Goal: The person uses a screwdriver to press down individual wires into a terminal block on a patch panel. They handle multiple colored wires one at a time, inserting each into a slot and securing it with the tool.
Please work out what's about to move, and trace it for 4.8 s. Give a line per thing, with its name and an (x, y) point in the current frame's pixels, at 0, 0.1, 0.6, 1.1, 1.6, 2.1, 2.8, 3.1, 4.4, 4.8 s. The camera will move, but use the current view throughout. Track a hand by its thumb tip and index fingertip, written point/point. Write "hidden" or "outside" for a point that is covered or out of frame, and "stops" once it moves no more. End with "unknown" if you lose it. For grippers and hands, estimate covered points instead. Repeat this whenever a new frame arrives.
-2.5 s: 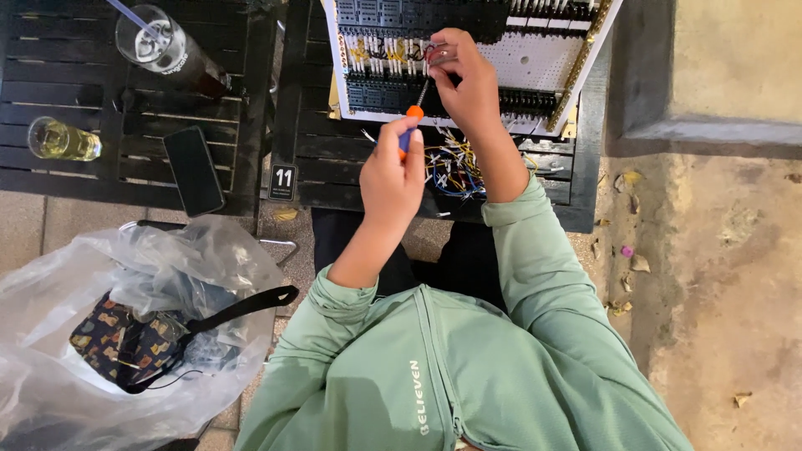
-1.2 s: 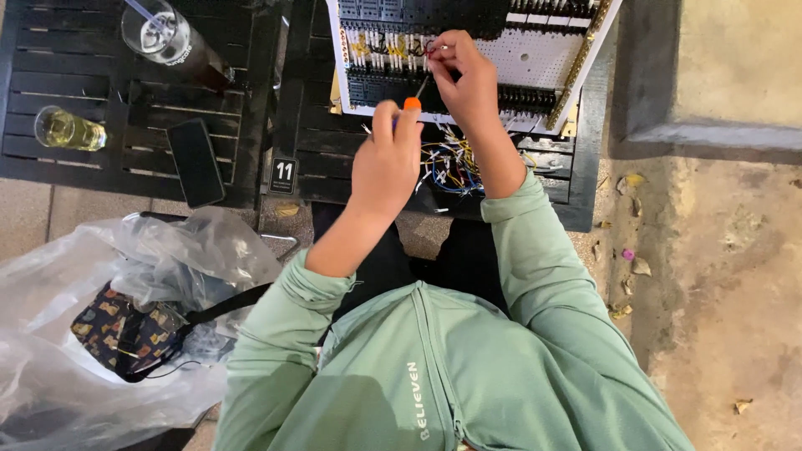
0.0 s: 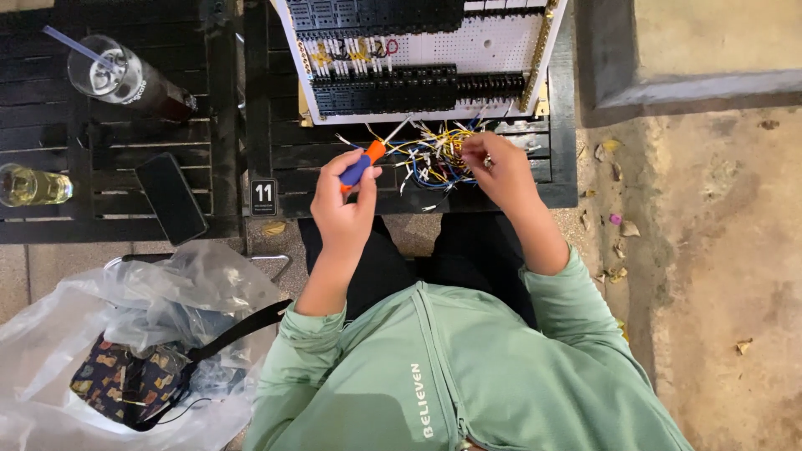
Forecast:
orange and blue screwdriver: (366, 159) (361, 158) (355, 76) (378, 50) (384, 58) (382, 54) (379, 49) (364, 98) (386, 115) (384, 115)
left hand: (368, 170)/(359, 157) (364, 171)/(352, 158) (360, 89)/(354, 75) (372, 70)/(388, 57) (387, 72)/(365, 11) (375, 61)/outside (390, 53)/(368, 35) (369, 104)/(356, 96) (396, 129)/(393, 126) (392, 137)/(381, 110)
right hand: (464, 159)/(463, 150) (464, 149)/(465, 143) (389, 51)/(387, 43) (403, 60)/(393, 54) (392, 55)/(392, 56) (396, 58)/(391, 61) (393, 56)/(392, 67) (409, 52)/(404, 48) (390, 62)/(397, 41) (392, 62)/(396, 42)

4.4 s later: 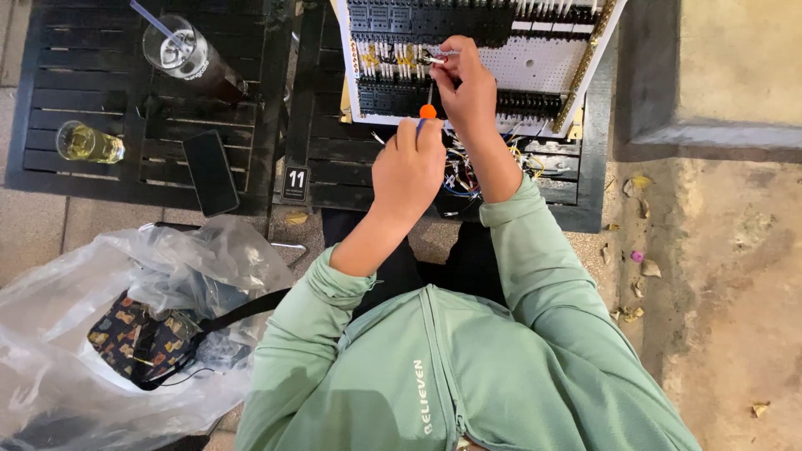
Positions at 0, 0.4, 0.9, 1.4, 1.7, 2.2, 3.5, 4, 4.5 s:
orange and blue screwdriver: (426, 116) (424, 116) (428, 110) (409, 152) (360, 169) (382, 69) hidden hidden hidden
short red jumper wire: (437, 56) (438, 58) (442, 56) (488, 74) (526, 161) hidden hidden hidden hidden
left hand: (433, 131)/(431, 127) (429, 138)/(422, 110) (434, 134)/(432, 107) (397, 157)/(393, 146) (347, 172)/(342, 161) (385, 83)/(374, 57) (385, 56)/(397, 56) (416, 66)/(415, 34) (408, 80)/(412, 27)
right hand: (435, 69)/(444, 50) (437, 69)/(444, 51) (438, 68)/(445, 50) (496, 92)/(497, 83) (517, 161)/(513, 149) (427, 81)/(428, 59) (427, 59)/(424, 56) (424, 58)/(423, 57) (421, 55)/(421, 62)

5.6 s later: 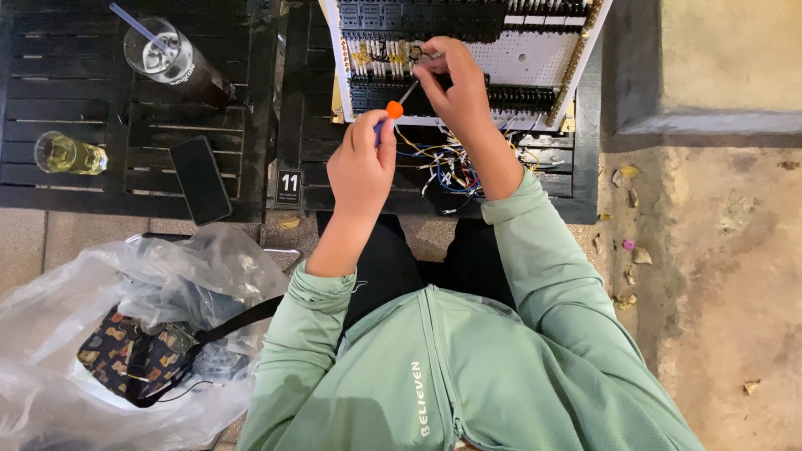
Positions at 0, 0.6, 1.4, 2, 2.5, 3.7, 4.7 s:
orange and blue screwdriver: (390, 116) (414, 108) (414, 101) (408, 106) (406, 95) (406, 124) (375, 221)
left hand: (389, 126)/(383, 118) (416, 122)/(421, 110) (429, 113)/(412, 111) (419, 118)/(399, 116) (406, 97)/(400, 92) (424, 129)/(400, 112) (369, 223)/(364, 213)
right hand: (418, 68)/(424, 47) (422, 67)/(430, 56) (430, 64)/(427, 60) (424, 66)/(426, 58) (424, 65)/(426, 57) (420, 65)/(425, 51) (449, 66)/(430, 59)

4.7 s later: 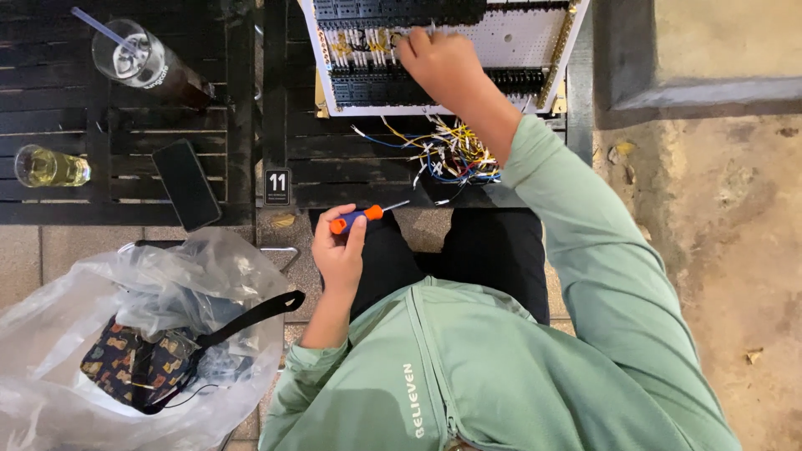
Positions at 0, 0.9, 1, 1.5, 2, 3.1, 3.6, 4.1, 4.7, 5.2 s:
orange and blue screwdriver: (365, 217) (319, 163) (330, 151) (348, 150) (392, 143) (418, 83) (399, 88) (399, 90) (406, 91) (424, 93)
short dark jumper wire: (406, 38) (412, 32) (424, 48) (480, 122) hidden hidden hidden hidden hidden hidden
left hand: (359, 220)/(354, 210) (338, 168)/(338, 147) (347, 143)/(350, 153) (362, 145)/(355, 159) (402, 171)/(375, 127) (342, 37)/(307, 20) (341, 36)/(305, 19) (340, 38)/(299, 19) (382, 42)/(378, 20) (389, 46)/(380, 49)
right hand: (432, 50)/(411, 45) (423, 43)/(409, 32) (426, 43)/(416, 35) (480, 125)/(485, 122) (391, 134)/(397, 94) (392, 66)/(404, 58) (373, 72)/(390, 60) (372, 73)/(388, 62) (380, 78)/(392, 62) (405, 83)/(415, 78)

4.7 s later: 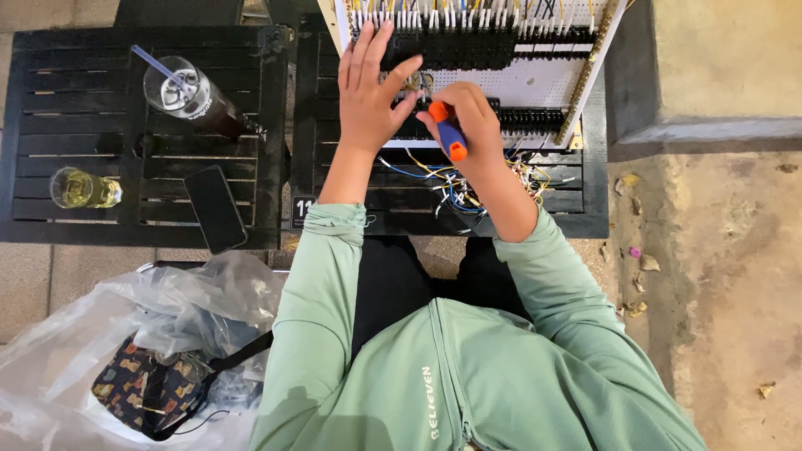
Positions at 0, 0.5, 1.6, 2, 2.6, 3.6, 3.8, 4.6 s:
orange and blue screwdriver: (446, 127) (466, 130) (430, 88) (433, 83) (429, 79) (425, 94) (435, 85) (436, 81)
left hand: (420, 80)/(419, 61) (428, 85)/(417, 87) (405, 88)/(411, 100) (420, 87)/(419, 88) (423, 83)/(415, 88) (415, 86)/(417, 86) (427, 83)/(419, 87) (428, 84)/(420, 88)
right hand: (421, 114)/(436, 100) (448, 120)/(458, 116) (401, 88)/(433, 86) (413, 91)/(418, 67) (420, 112)/(416, 82) (429, 110)/(419, 123) (445, 100)/(433, 107) (442, 90)/(437, 102)

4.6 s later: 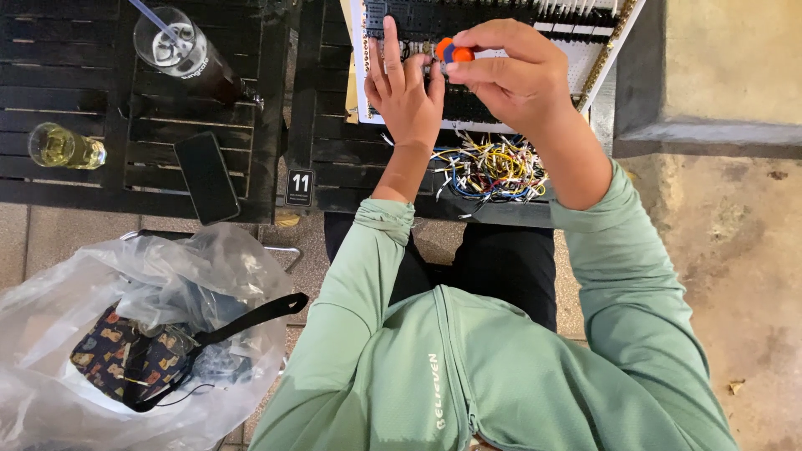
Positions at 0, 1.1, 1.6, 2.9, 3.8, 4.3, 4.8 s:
orange and blue screwdriver: (451, 51) (441, 67) (447, 70) (460, 51) (447, 71) (421, 57) (443, 55)
left hand: (437, 59)/(429, 63) (422, 58)/(424, 64) (427, 59)/(424, 63) (434, 55)/(425, 62) (429, 56)/(423, 63) (424, 75)/(444, 38) (436, 61)/(429, 72)
right hand: (456, 62)/(450, 75) (436, 96)/(435, 86) (434, 76)/(440, 60) (457, 69)/(467, 44) (441, 70)/(419, 50) (422, 52)/(421, 41) (437, 56)/(439, 62)

